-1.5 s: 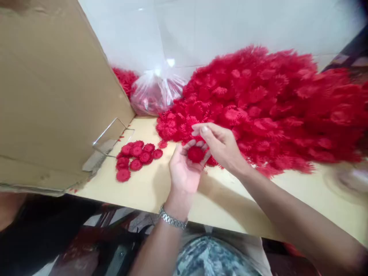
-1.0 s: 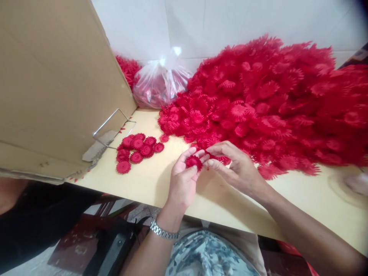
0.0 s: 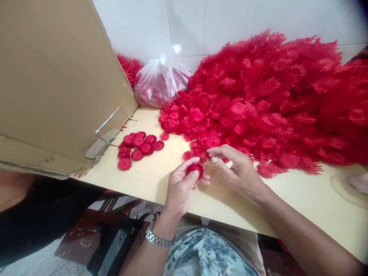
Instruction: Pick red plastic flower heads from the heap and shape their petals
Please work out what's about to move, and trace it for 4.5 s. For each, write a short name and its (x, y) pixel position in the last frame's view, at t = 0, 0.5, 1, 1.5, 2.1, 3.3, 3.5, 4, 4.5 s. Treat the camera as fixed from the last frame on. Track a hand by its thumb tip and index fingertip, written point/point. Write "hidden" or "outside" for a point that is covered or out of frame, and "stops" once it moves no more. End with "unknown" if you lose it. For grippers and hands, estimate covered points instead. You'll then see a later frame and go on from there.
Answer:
red plastic flower head: (194, 171) hidden hidden hidden hidden (196, 167) (195, 167) (196, 169) (205, 172)
left hand: (200, 171)/(199, 159) (226, 165)/(226, 165) (228, 165)/(229, 168) (232, 169)/(227, 169) (230, 167)/(227, 169) (200, 162)/(202, 166) (202, 163)/(203, 164) (201, 164)/(203, 165) (203, 160)/(213, 169)
right hand: (213, 160)/(207, 155) (227, 152)/(222, 146) (229, 152)/(223, 146) (227, 154)/(220, 149) (225, 154)/(219, 150) (218, 155)/(212, 154) (218, 155)/(212, 154) (217, 157)/(210, 155) (204, 169)/(205, 169)

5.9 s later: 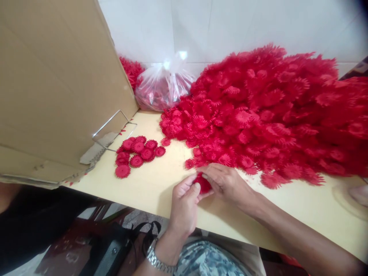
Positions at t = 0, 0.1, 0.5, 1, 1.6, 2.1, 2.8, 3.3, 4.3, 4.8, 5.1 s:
red plastic flower head: (202, 183) (201, 184) (196, 180) (203, 181) (195, 177) (203, 179) (194, 175) (195, 182) (201, 177) (199, 175) (192, 180)
left hand: (205, 183)/(205, 173) (203, 182)/(203, 173) (197, 177)/(199, 171) (203, 179)/(207, 172) (195, 174)/(197, 172) (202, 179)/(207, 170) (196, 174)/(199, 171) (201, 174)/(199, 185) (201, 173)/(204, 180) (198, 175)/(200, 179) (197, 176)/(195, 181)
right hand: (206, 176)/(198, 181) (208, 175)/(202, 179) (212, 155)/(209, 147) (202, 174)/(203, 182) (223, 148)/(218, 139) (201, 176)/(200, 178) (228, 148)/(219, 141) (217, 160)/(208, 158) (210, 168)/(202, 171) (236, 139)/(229, 137) (227, 144)/(221, 141)

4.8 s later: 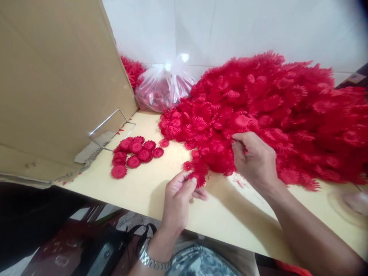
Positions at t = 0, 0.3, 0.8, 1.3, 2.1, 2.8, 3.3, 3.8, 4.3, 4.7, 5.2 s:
red plastic flower head: (197, 178) (190, 183) (195, 192) (196, 187) (201, 177) (189, 180) (197, 183) (193, 181) (199, 180) (197, 181) (192, 177)
left hand: (196, 178)/(198, 182) (195, 178)/(193, 183) (197, 177)/(195, 193) (199, 182)/(198, 188) (198, 175)/(204, 173) (189, 175)/(193, 177) (194, 178)/(200, 177) (189, 175)/(197, 176) (195, 177)/(202, 182) (194, 177)/(199, 171) (191, 175)/(195, 178)
right hand: (235, 142)/(228, 141) (226, 147)/(219, 144) (199, 188)/(203, 188) (214, 165)/(217, 175) (196, 179)/(198, 180) (228, 147)/(219, 141) (199, 174)/(197, 178) (219, 154)/(215, 159) (195, 181)/(199, 181) (202, 175)/(195, 180) (204, 163)/(202, 154)

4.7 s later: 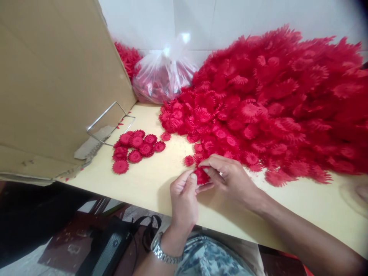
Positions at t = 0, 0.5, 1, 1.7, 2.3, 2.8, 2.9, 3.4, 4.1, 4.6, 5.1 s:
red plastic flower head: (201, 176) (196, 172) (198, 176) (200, 176) (195, 177) (187, 175) (192, 173) (200, 176) (198, 180) (195, 176) (201, 180)
left hand: (198, 172)/(203, 165) (195, 170)/(199, 173) (193, 172)/(200, 171) (197, 174)/(203, 177) (193, 173)/(196, 170) (185, 171)/(190, 174) (188, 170)/(192, 173) (199, 176)/(202, 175) (192, 173)/(197, 175) (192, 169)/(194, 176) (196, 174)/(203, 174)
right hand: (206, 169)/(199, 175) (209, 157)/(206, 147) (208, 166)/(197, 168) (198, 175)/(200, 177) (206, 171)/(197, 166) (229, 142)/(216, 141) (227, 140)/(217, 137) (201, 173)/(200, 177) (200, 173)/(197, 177) (227, 136)/(223, 131) (203, 174)/(200, 178)

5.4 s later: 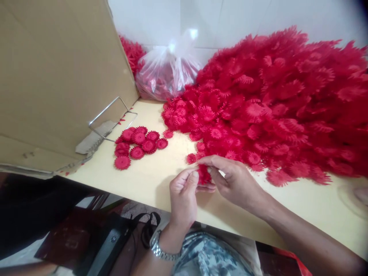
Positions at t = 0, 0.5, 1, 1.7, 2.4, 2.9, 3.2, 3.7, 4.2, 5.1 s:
red plastic flower head: (204, 176) (202, 175) (198, 175) (195, 179) (196, 174) (196, 176) (198, 183) (198, 164) hidden hidden
left hand: (199, 169)/(205, 170) (197, 171)/(204, 172) (193, 169)/(199, 175) (197, 171)/(196, 184) (189, 172)/(196, 184) (196, 173)/(199, 179) (199, 173)/(198, 188) (198, 162)/(200, 169) (171, 161)/(177, 159) (165, 155)/(164, 159)
right hand: (212, 169)/(198, 165) (210, 165)/(208, 169) (206, 165)/(206, 168) (208, 173)/(206, 179) (223, 159)/(223, 165) (205, 173)/(201, 172) (201, 180)/(204, 181) (236, 137)/(232, 138) (220, 171)/(211, 171) (197, 168)/(196, 162)

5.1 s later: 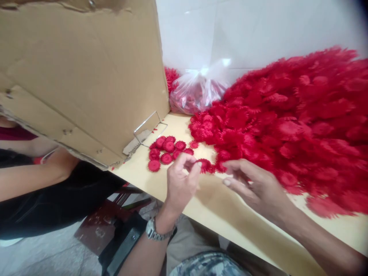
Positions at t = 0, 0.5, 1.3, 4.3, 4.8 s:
red plastic flower head: (204, 166) (256, 201) (280, 204) hidden hidden
left hand: (197, 162)/(195, 165) (257, 190)/(248, 200) (278, 198)/(275, 195) (233, 152)/(245, 143) unknown
right hand: (227, 178)/(225, 172) (265, 203)/(267, 214) (291, 210)/(284, 212) (241, 153)/(227, 139) (263, 138)/(249, 125)

